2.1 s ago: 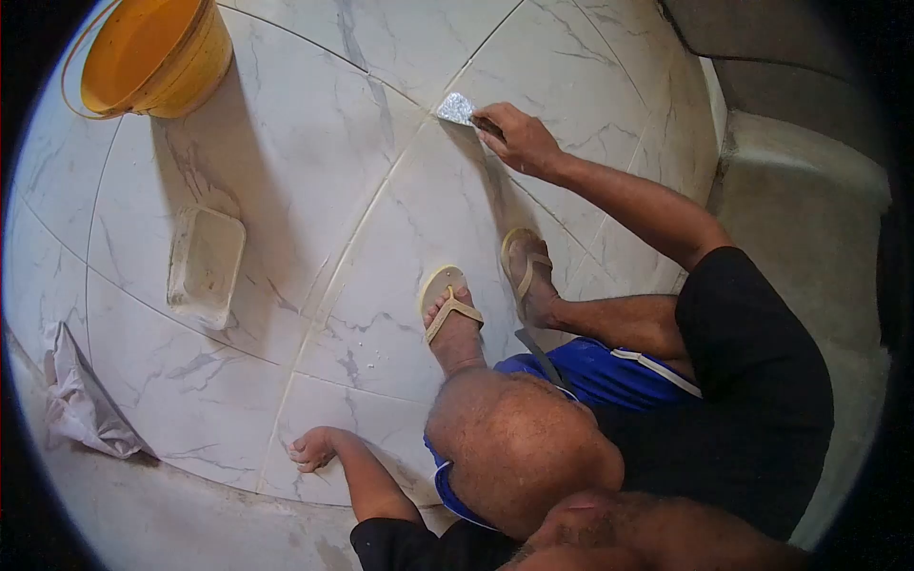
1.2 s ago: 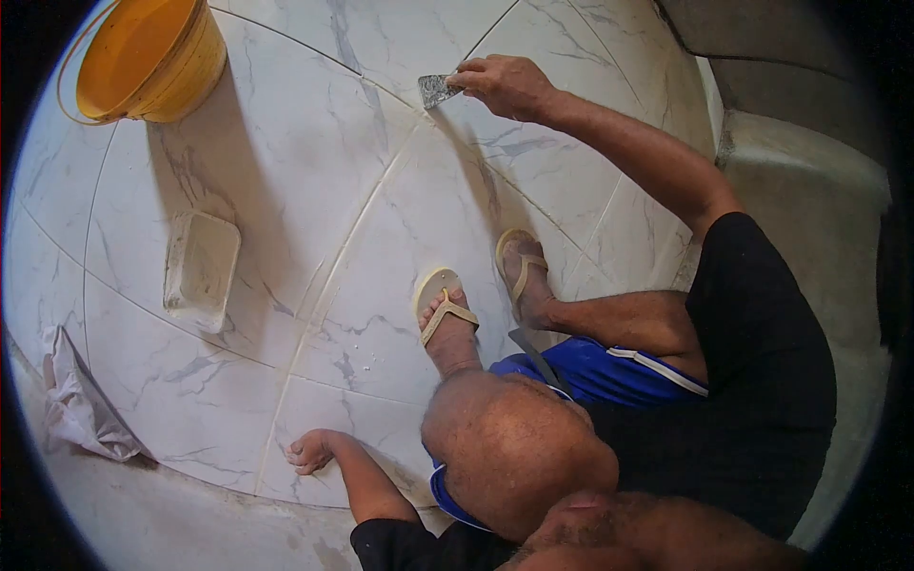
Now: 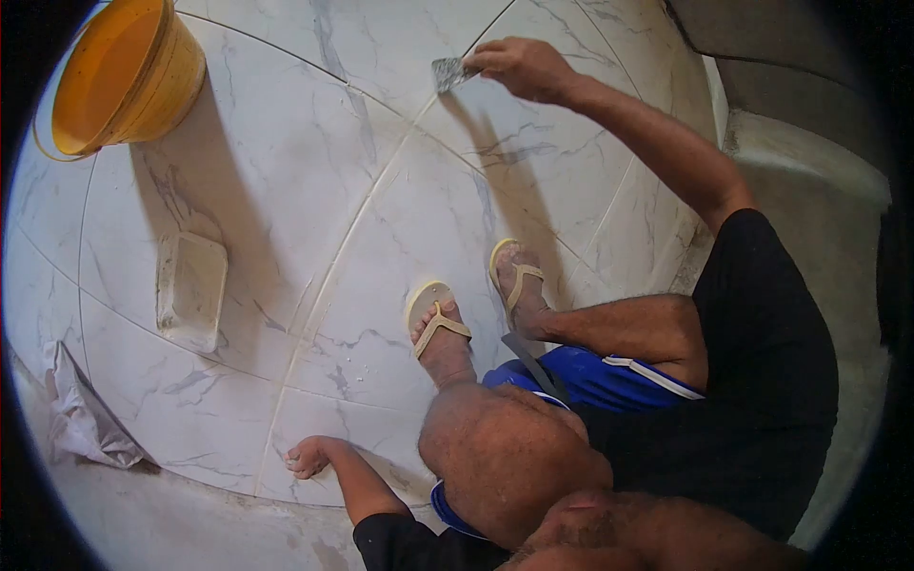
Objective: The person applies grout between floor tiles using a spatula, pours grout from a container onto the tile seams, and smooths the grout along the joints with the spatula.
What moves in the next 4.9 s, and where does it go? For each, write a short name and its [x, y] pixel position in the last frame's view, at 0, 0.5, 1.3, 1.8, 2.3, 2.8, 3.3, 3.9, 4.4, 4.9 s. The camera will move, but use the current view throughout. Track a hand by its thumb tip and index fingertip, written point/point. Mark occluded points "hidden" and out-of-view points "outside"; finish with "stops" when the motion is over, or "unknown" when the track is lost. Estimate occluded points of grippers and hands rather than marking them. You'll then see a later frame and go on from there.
metal spatula: [456, 71] [327, 80] [389, 122] [415, 139] [422, 149] [413, 164] [447, 166] [418, 139] [431, 148] [413, 136]
right hand: [483, 72]/[470, 64] [353, 78]/[355, 74] [412, 128]/[409, 117] [439, 150]/[430, 137] [447, 159]/[453, 149] [438, 178]/[438, 165] [470, 188]/[463, 167] [444, 162]/[437, 140] [458, 166]/[451, 144] [439, 154]/[431, 134]

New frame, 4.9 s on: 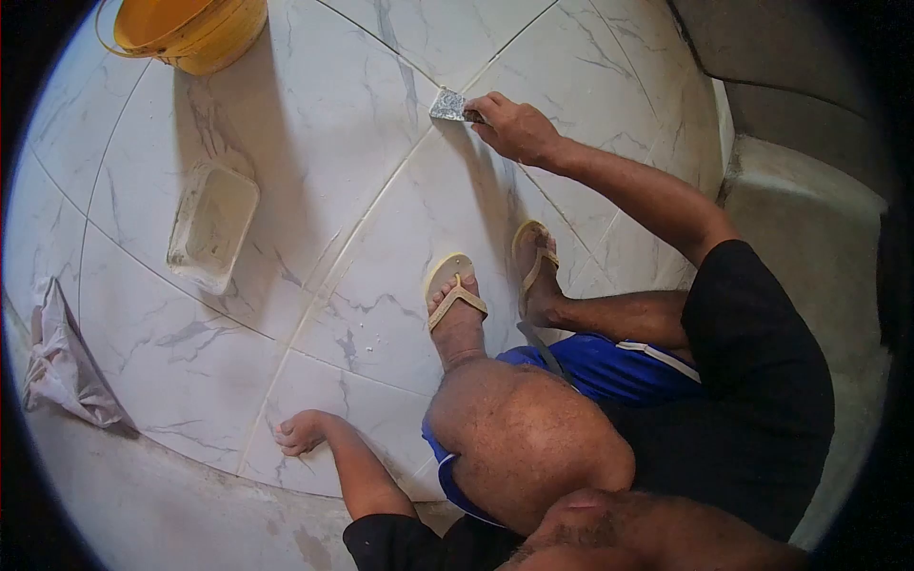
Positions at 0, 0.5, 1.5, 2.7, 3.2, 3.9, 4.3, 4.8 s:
metal spatula: [456, 108] [414, 73] [422, 44] [418, 31] [413, 31] [410, 28] [414, 31] [414, 37]
right hand: [478, 127]/[472, 109] [437, 88]/[432, 70] [441, 36]/[433, 35] [440, 23]/[434, 22] [426, 11]/[429, 22] [423, 12]/[429, 19] [435, 25]/[430, 20] [435, 30]/[423, 24]

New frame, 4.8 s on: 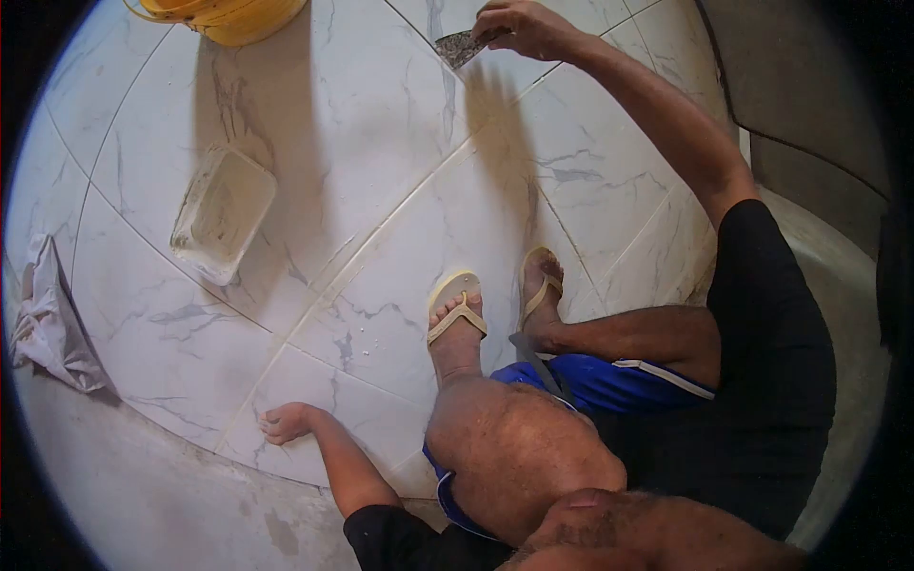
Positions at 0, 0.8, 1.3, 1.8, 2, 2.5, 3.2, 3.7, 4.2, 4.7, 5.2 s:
metal spatula: [464, 46] [529, 44] [579, 216] [538, 276] [400, 296] [296, 289] [359, 270] [326, 323] [476, 175] [477, 180] [505, 150]
left hand: [259, 415]/[262, 424] [260, 414]/[263, 425] [218, 350]/[203, 347] [206, 248]/[216, 247] [203, 246]/[215, 246] [251, 399]/[243, 415] [266, 398]/[260, 415] stops
right hand: [487, 43]/[477, 34] [551, 55]/[545, 40] [603, 229]/[600, 212] [568, 288]/[555, 274] [429, 304]/[424, 296] [328, 317]/[329, 311] [380, 281]/[379, 272] [349, 338]/[351, 328] [490, 188]/[483, 181] [502, 186]/[498, 182] [528, 156]/[519, 151]

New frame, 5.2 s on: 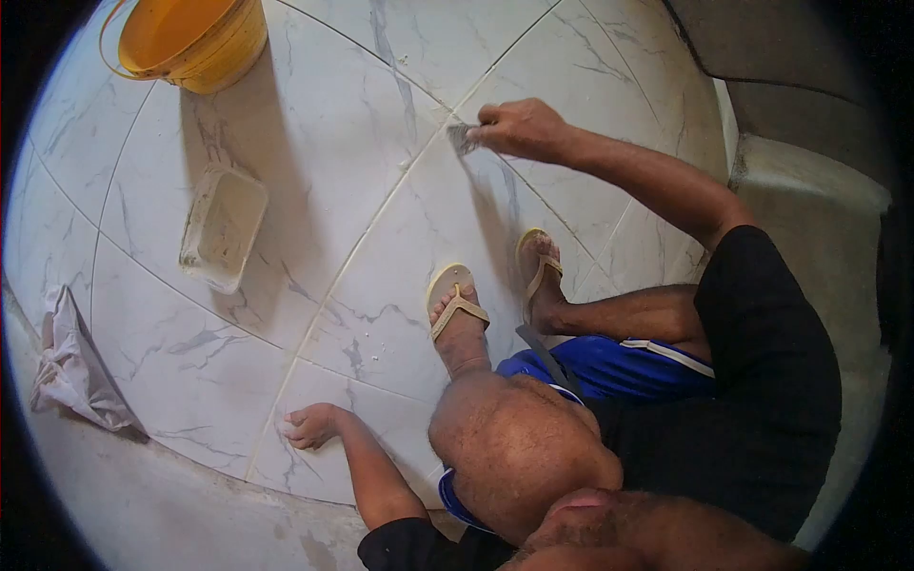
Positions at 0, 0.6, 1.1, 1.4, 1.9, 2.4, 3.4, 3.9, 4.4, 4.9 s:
metal spatula: [466, 137] [497, 175] [463, 137] [455, 128] [427, 108] [390, 82] [405, 31] [401, 50] [369, 43] [428, 163]
right hand: [489, 138]/[480, 136] [509, 196]/[509, 175] [477, 158]/[478, 139] [469, 147]/[471, 129] [437, 125]/[444, 110] [397, 98]/[412, 98] [408, 19]/[413, 26] [408, 31]/[416, 38] [384, 32]/[386, 34] [457, 175]/[440, 155]

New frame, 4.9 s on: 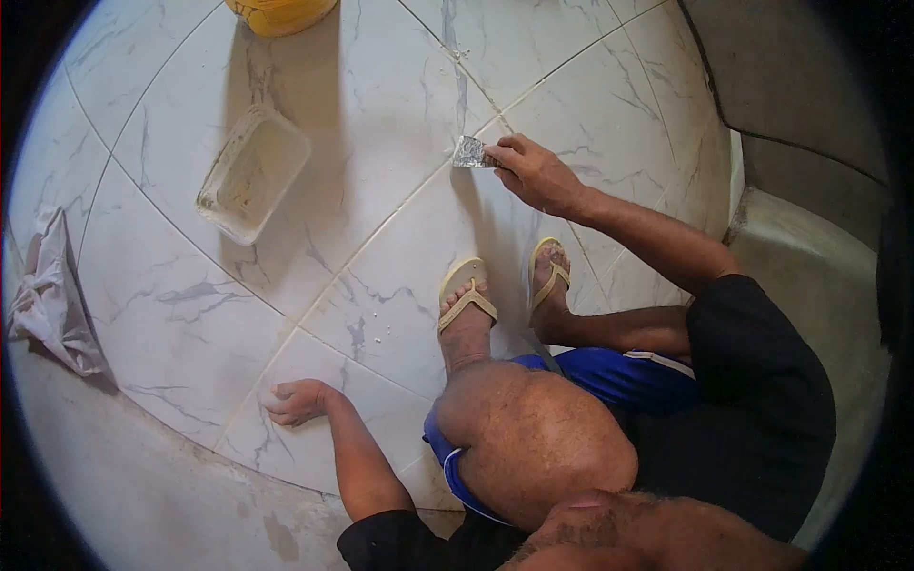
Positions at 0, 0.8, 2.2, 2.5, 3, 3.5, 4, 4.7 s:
metal spatula: [477, 154] [449, 144] [460, 37] [454, 40] [456, 49] [466, 50] [473, 53] [472, 64]
right hand: [502, 171]/[490, 149] [450, 170]/[462, 147] [465, 30]/[470, 26] [460, 36]/[465, 31] [462, 39]/[464, 37] [477, 42]/[475, 35] [483, 47]/[483, 38] [485, 60]/[482, 49]

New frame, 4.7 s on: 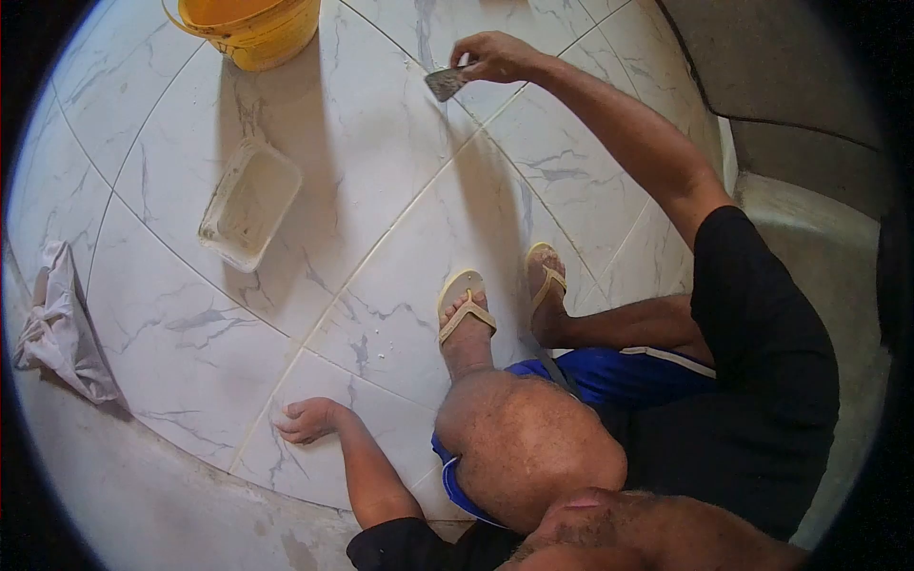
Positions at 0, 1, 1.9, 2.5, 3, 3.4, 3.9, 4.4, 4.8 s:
metal spatula: [448, 81] [449, 75] [442, 124] [459, 75] [422, 62] [483, 87] [486, 93] [477, 77] [411, 55]
right hand: [460, 76]/[457, 66] [466, 79]/[467, 74] [458, 134]/[453, 127] [483, 77]/[460, 76] [445, 58]/[421, 59] [507, 86]/[484, 87] [510, 93]/[487, 93] [502, 78]/[479, 78] [429, 49]/[415, 46]

